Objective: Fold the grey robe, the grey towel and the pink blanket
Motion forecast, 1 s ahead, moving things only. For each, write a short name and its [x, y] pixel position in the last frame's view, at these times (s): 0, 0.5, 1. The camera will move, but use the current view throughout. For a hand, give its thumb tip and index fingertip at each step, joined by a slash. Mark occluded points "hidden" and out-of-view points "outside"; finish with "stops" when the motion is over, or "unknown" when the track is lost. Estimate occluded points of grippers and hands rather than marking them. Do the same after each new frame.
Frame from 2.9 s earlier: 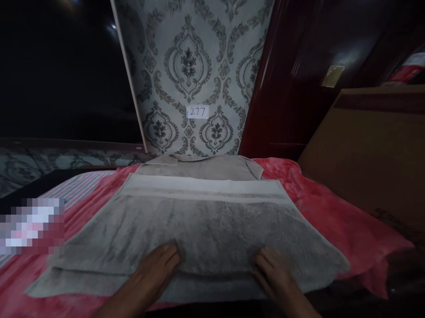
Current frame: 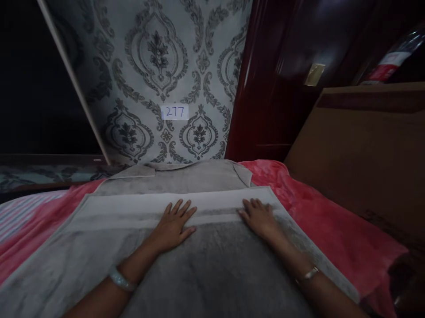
left hand: [192, 228]/[195, 209] [176, 216]/[173, 201] unknown
right hand: [237, 210]/[240, 199] [251, 201]/[254, 193] [253, 205]/[254, 198]

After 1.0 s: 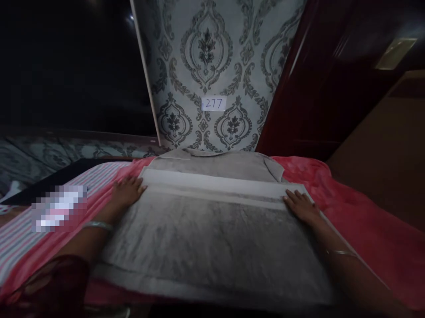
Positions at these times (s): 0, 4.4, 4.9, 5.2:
grey towel with a pale band: [216, 223] [211, 215] [210, 219] [206, 221]
right hand: [282, 197]/[284, 191] [335, 249]/[336, 246] unknown

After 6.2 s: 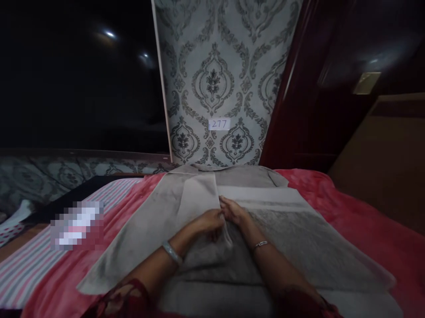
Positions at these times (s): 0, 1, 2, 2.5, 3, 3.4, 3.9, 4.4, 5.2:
grey towel with a pale band: [238, 228] [244, 228] [246, 229] [248, 229] [250, 228] [246, 225] stops
left hand: [228, 222]/[230, 213] [195, 231]/[195, 222] [199, 233]/[194, 221] [202, 238]/[199, 219] [201, 240]/[200, 221] [224, 208]/[220, 193] [230, 206]/[224, 194] [247, 202]/[244, 191] [246, 201]/[246, 191]

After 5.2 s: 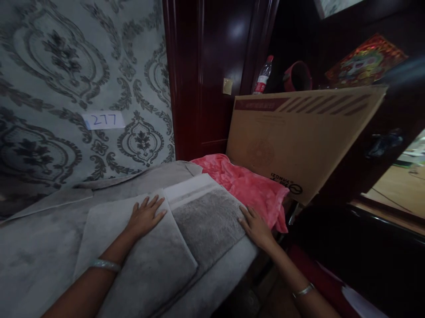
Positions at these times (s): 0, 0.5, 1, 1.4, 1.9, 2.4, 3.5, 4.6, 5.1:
grey towel with a pale band: [158, 237] [159, 237] [150, 256] [150, 249] [151, 251] [152, 249] [147, 251] [144, 256] [144, 256]
left hand: [163, 212]/[162, 200] [184, 240]/[181, 219] [167, 217]/[172, 212] [109, 222]/[120, 219] [116, 233]/[117, 212] [109, 242]/[118, 224] [108, 241]/[108, 221] [143, 310]/[143, 259] [137, 313]/[140, 293]
right hand: [239, 219]/[239, 207] [248, 208]/[246, 207] [216, 194]/[214, 196] [115, 312]/[100, 306] [132, 317]/outside outside [152, 298]/[141, 273] [153, 204]/[150, 197] [98, 243]/[88, 233]

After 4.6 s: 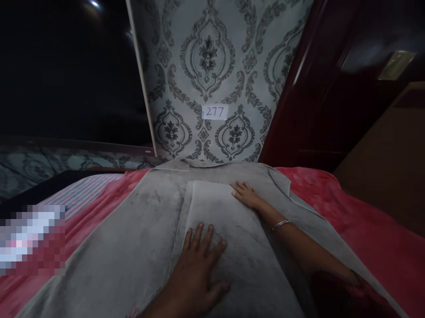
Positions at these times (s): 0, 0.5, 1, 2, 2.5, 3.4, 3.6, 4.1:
left hand: [222, 290]/[228, 244] [213, 284]/[221, 272] unknown
right hand: [232, 193]/[230, 184] [192, 204]/[187, 193] [195, 187]/[193, 181] [226, 199]/[222, 189] [226, 193]/[224, 184] [206, 315]/[183, 282] [205, 313]/[183, 282] outside/[173, 285]

